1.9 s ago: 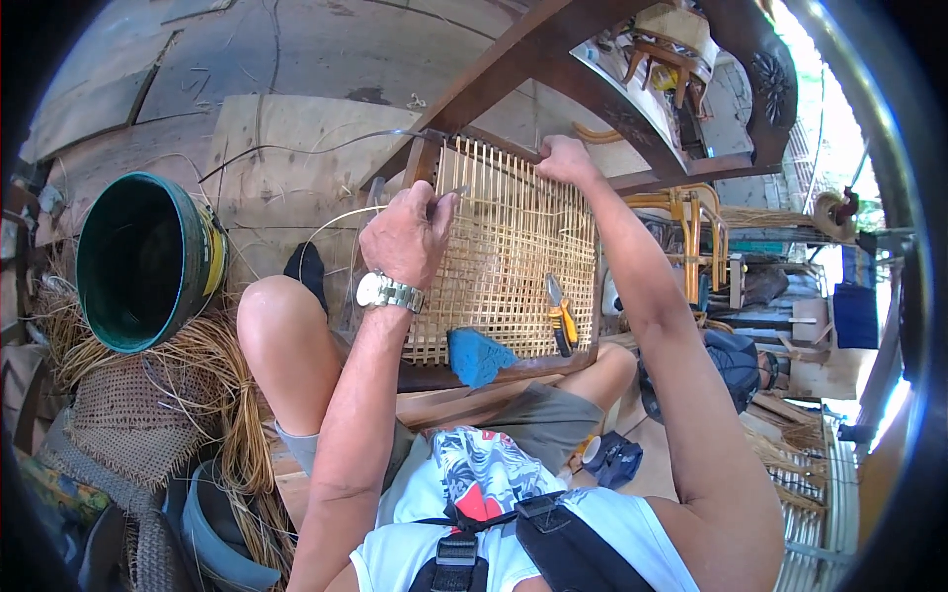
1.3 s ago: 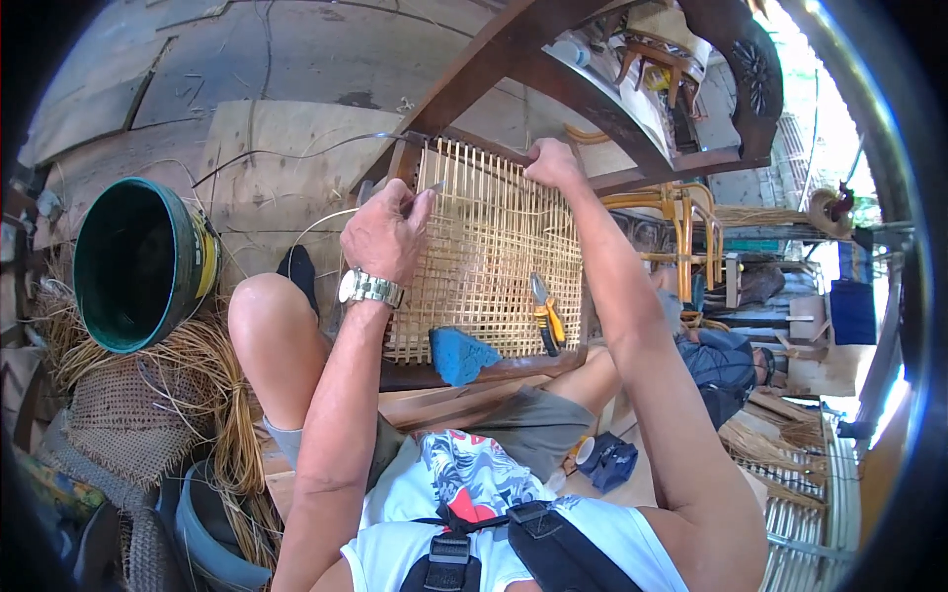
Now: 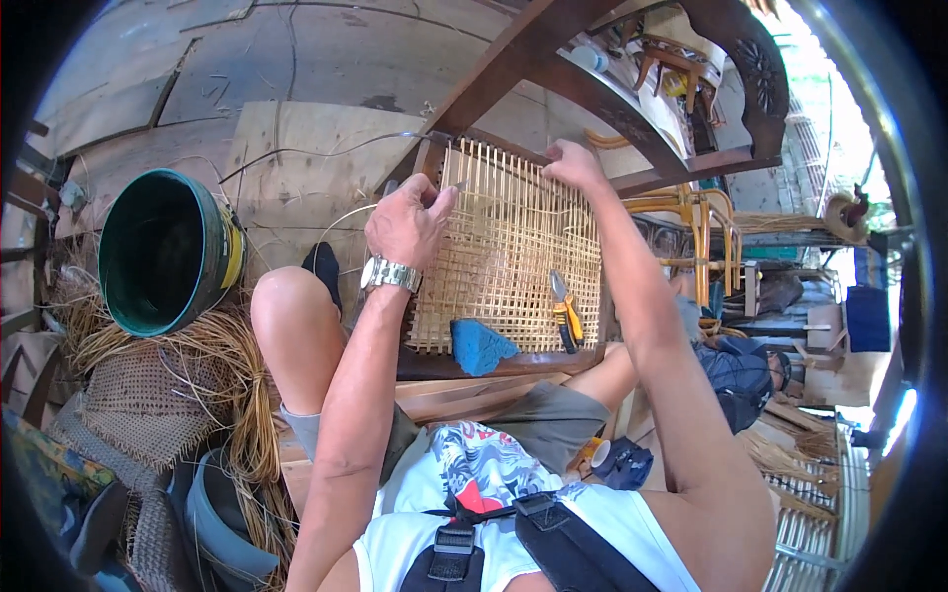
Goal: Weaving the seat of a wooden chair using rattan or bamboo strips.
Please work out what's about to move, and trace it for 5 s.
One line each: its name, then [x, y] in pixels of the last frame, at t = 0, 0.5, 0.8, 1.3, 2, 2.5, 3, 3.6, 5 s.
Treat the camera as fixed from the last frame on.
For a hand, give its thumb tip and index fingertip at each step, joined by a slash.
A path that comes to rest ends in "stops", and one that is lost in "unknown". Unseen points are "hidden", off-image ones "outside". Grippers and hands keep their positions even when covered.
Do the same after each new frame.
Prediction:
flat pointed metal blade: [450, 191] [463, 181] [487, 197] [502, 196] [491, 208] [497, 210] [502, 205] stops
thin rattan strip: hidden [556, 201] [556, 210] [517, 186] [507, 183] [501, 182] [507, 175] [507, 177] [532, 208]
left hand: [451, 194]/[427, 204] [464, 186]/[445, 189] [489, 197]/[468, 195] [503, 191]/[484, 188] [495, 208]/[471, 210] [498, 203]/[479, 205] [504, 202]/[482, 197] [504, 201]/[483, 197] [501, 209]/[488, 203]
right hand: [546, 176]/[548, 159] [550, 188]/[538, 182] [574, 189]/[570, 185] [525, 195]/[527, 196] [505, 189]/[520, 195] [502, 188]/[518, 194] [509, 184]/[523, 192] [508, 187]/[522, 194] [538, 208]/[537, 210]

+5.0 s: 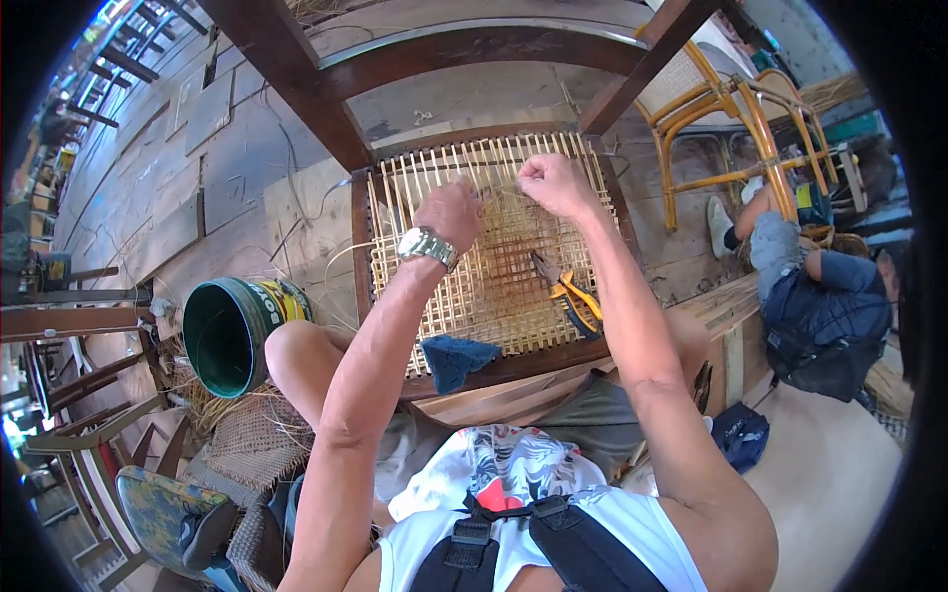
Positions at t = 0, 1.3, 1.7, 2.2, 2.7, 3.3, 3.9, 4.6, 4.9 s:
flat pointed metal blade: [481, 194] [447, 207] [448, 209] [454, 204] [466, 190] [460, 194] [458, 192] [367, 192] [422, 206]
thin rattan strip: [514, 184] [491, 177] [446, 172] [460, 161] [469, 154] [494, 187] [472, 187] [471, 171] [489, 170]
left hand: [476, 201]/[463, 199] [434, 203]/[426, 209] [443, 212]/[432, 214] [446, 201]/[438, 207] [462, 192]/[448, 198] [461, 196]/[442, 198] [459, 188]/[447, 195] [368, 196]/[359, 202] [411, 207]/[404, 211]
right hand: [517, 182]/[522, 183] [483, 150]/[476, 148] [462, 180]/[472, 178] [470, 170]/[478, 168] [476, 166]/[480, 164] [515, 183]/[518, 184] [476, 194]/[484, 190] [459, 157]/[453, 157] [492, 142]/[484, 135]

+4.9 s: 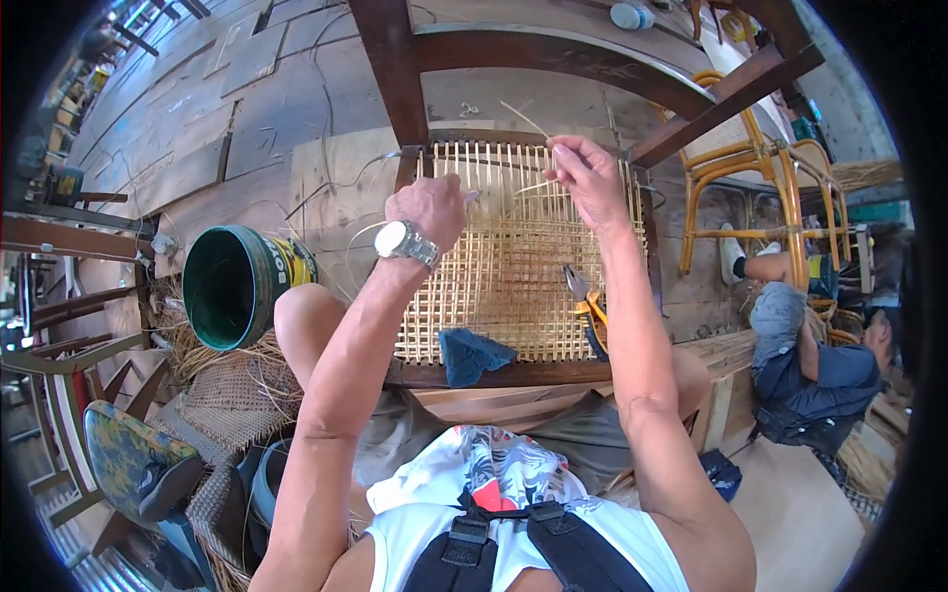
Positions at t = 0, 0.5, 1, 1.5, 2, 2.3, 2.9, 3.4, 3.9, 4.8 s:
flat pointed metal blade: [468, 197] [475, 198] [485, 194] [491, 193] [488, 194] [488, 195] [489, 194] [384, 166] [453, 206] [460, 203]
thin rattan strip: [542, 178] [483, 167] [487, 169] [492, 166] [519, 190] [532, 196] [506, 195] [414, 182] [478, 169] [467, 164]
left hand: [458, 195]/[449, 198] [470, 198]/[456, 202] [479, 191]/[467, 193] [491, 193]/[469, 193] [483, 201]/[469, 195] [482, 202]/[469, 198] [485, 190]/[468, 193] [370, 185]/[362, 191] [444, 200]/[433, 203] [455, 199]/[441, 206]
right hand: [553, 151]/[546, 143] [484, 173]/[508, 175] [493, 175]/[516, 176] [499, 170]/[513, 173] [536, 194]/[539, 195] [550, 199]/[555, 201] [506, 198]/[513, 193] [433, 183]/[428, 177] [493, 176]/[501, 176] [475, 171]/[492, 174]

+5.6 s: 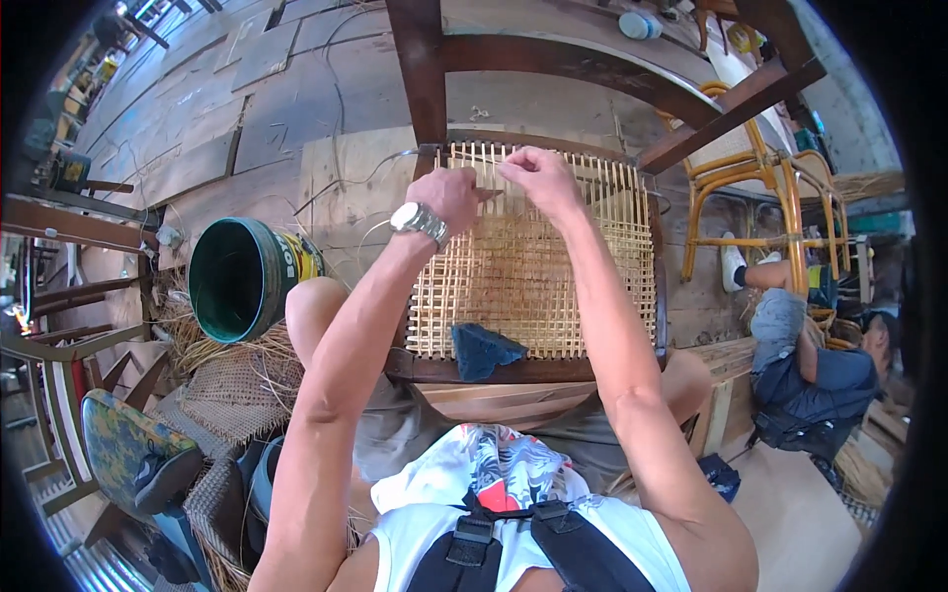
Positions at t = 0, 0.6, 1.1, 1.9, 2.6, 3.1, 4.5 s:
flat pointed metal blade: [484, 194] [486, 193] [484, 193] [420, 161] [373, 179] [513, 220] [521, 175]
thin rattan strip: [493, 160] [526, 194] [496, 189] [504, 169] [421, 190] [421, 190] [440, 187]
left hand: [482, 191]/[463, 195] [476, 199]/[463, 193] [475, 196]/[468, 192] [425, 177]/[400, 175] [353, 136]/[395, 130] [474, 195]/[520, 197] [452, 193]/[428, 206]
right hand: [500, 174]/[508, 176] [545, 201]/[548, 204] [504, 199]/[507, 197] [535, 180]/[536, 170] [467, 178]/[471, 129] [496, 207]/[492, 191] [505, 165]/[500, 158]

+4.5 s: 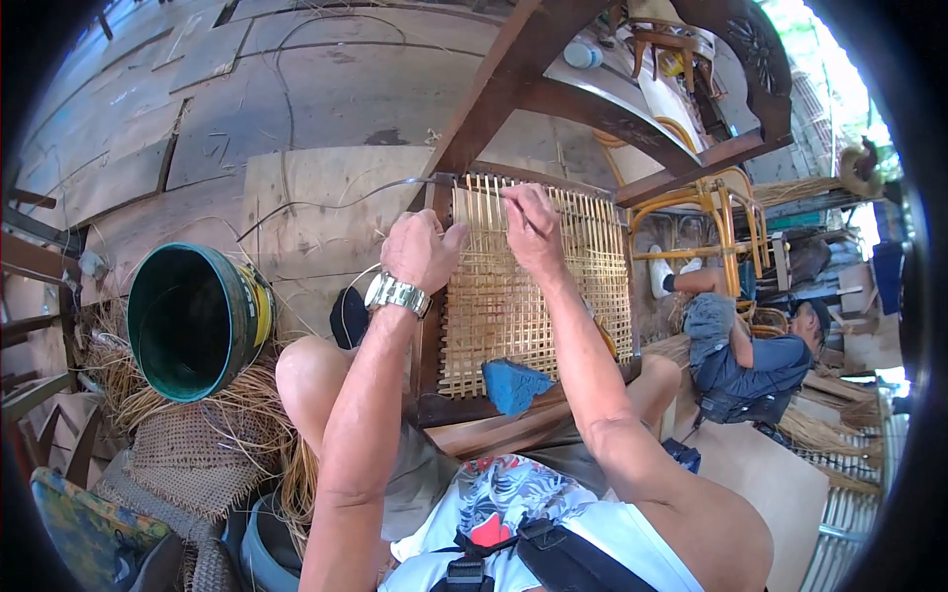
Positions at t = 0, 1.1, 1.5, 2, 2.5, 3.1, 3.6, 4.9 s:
flat pointed metal blade: [526, 212] [527, 207] [552, 188] [548, 188] [536, 205] [531, 190] [539, 200] [539, 161]
right hand: [510, 201]/[506, 194] [511, 196]/[509, 188] [527, 180]/[522, 176] [528, 176]/[522, 174] [512, 194]/[506, 189] [512, 184]/[510, 175] [515, 188]/[509, 185] [515, 161]/[510, 160]

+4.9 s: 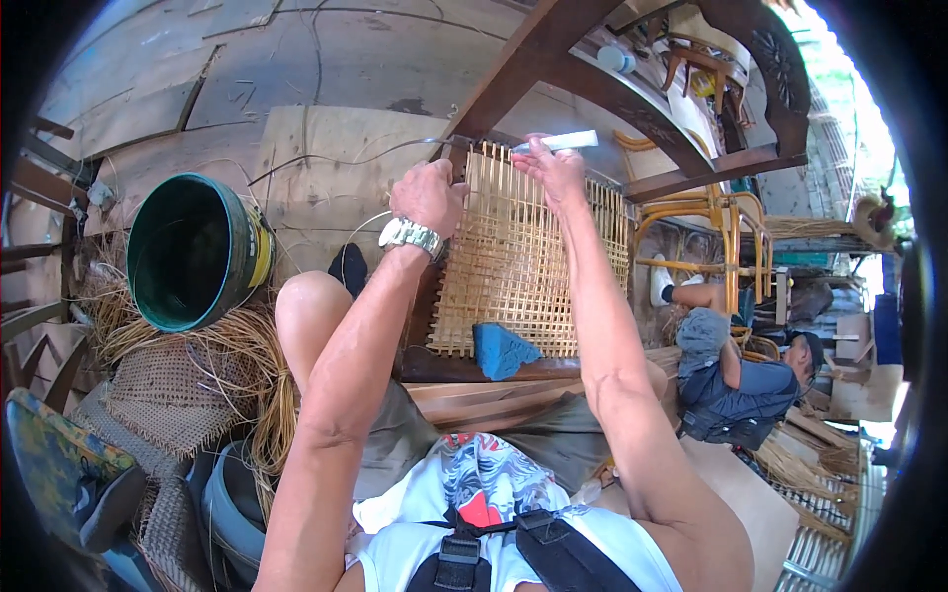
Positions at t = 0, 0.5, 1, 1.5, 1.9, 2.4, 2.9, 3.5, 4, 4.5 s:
flat pointed metal blade: [557, 142] [552, 142] [549, 142] [542, 157] [557, 155] [554, 143] [549, 140] [535, 142] [557, 132] [554, 138]
right hand: [533, 139]/[528, 138] [529, 136]/[524, 134] [525, 138]/[520, 137] [523, 148]/[520, 147] [534, 142]/[533, 142] [529, 139]/[525, 138] [526, 135]/[521, 135] [514, 142]/[513, 140] [534, 131]/[532, 136] [523, 133]/[519, 134]

